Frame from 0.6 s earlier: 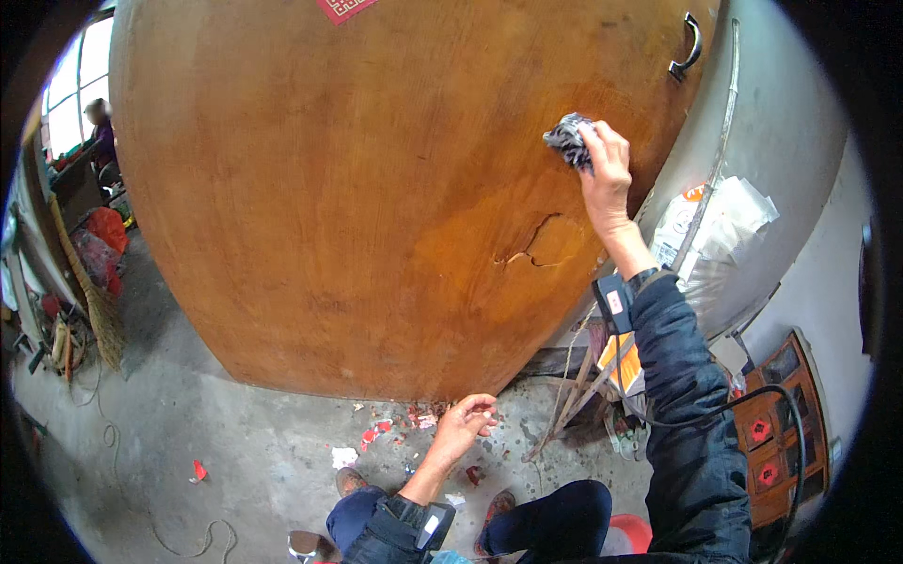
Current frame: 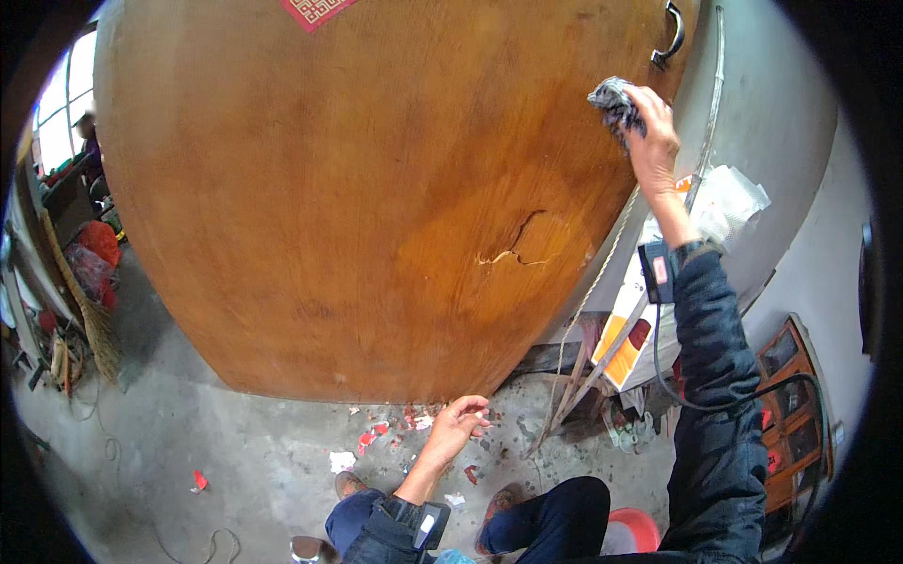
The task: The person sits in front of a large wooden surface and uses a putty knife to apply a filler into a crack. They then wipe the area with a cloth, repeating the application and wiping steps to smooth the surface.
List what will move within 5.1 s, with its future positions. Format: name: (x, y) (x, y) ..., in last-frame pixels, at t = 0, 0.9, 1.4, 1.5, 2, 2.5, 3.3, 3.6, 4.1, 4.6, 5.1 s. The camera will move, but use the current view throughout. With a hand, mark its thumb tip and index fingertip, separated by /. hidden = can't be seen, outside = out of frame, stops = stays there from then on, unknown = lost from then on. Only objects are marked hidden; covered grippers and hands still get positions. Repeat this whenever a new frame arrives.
black and white striped cloth: (615, 106) (564, 298) (623, 127) (593, 139) (512, 221) (445, 269) (421, 278) (448, 331) (539, 199) (511, 281) (452, 267)
left hand: (479, 416)/(486, 404) (481, 419)/(487, 408) (480, 417)/(487, 407) (482, 420)/(488, 410) (477, 415)/(484, 406) (475, 412)/(481, 403) (444, 402)/(445, 391) (428, 397)/(426, 387) (438, 399)/(437, 389) (440, 397)/(440, 388) (433, 397)/(431, 387)
right hand: (630, 123)/(629, 93) (584, 307)/(572, 285) (614, 132)/(634, 114) (594, 156)/(603, 135) (546, 228)/(527, 206) (468, 277)/(457, 263) (441, 284)/(430, 269) (472, 338)/(454, 322) (551, 218)/(550, 193) (532, 293)/(520, 267) (474, 276)/(458, 256)

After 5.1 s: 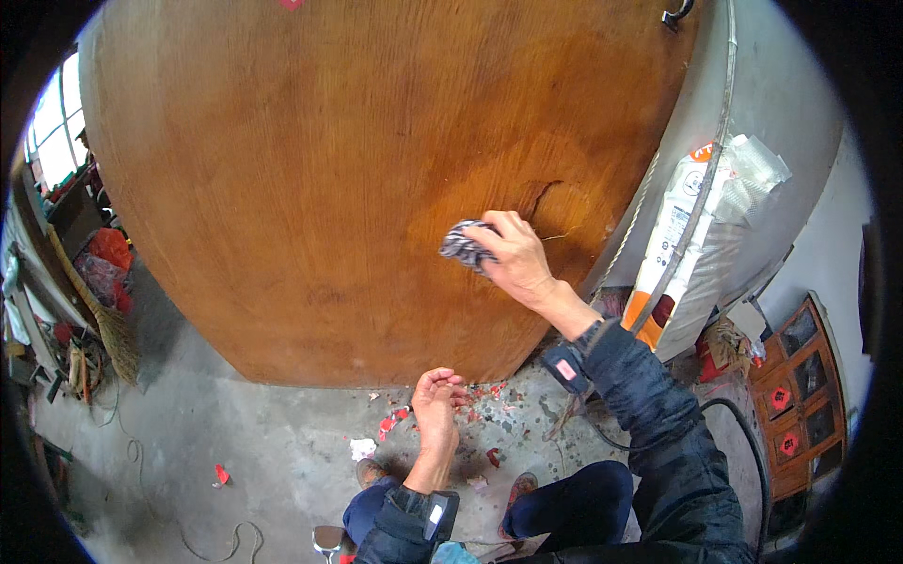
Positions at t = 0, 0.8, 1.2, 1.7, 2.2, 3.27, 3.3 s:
black and white striped cloth: (466, 245) (574, 236) (628, 227) (575, 199) (598, 272) (565, 248) (562, 247)
left hand: (451, 382)/(449, 372) (464, 387)/(463, 377) (466, 386)/(466, 377) (471, 386)/(471, 377) (469, 386)/(471, 377) stops
right hand: (490, 254)/(471, 232) (578, 256)/(585, 229) (625, 221)/(636, 211) (563, 196)/(589, 186) (591, 276)/(604, 261) (565, 249)/(579, 232) (559, 247)/(573, 228)

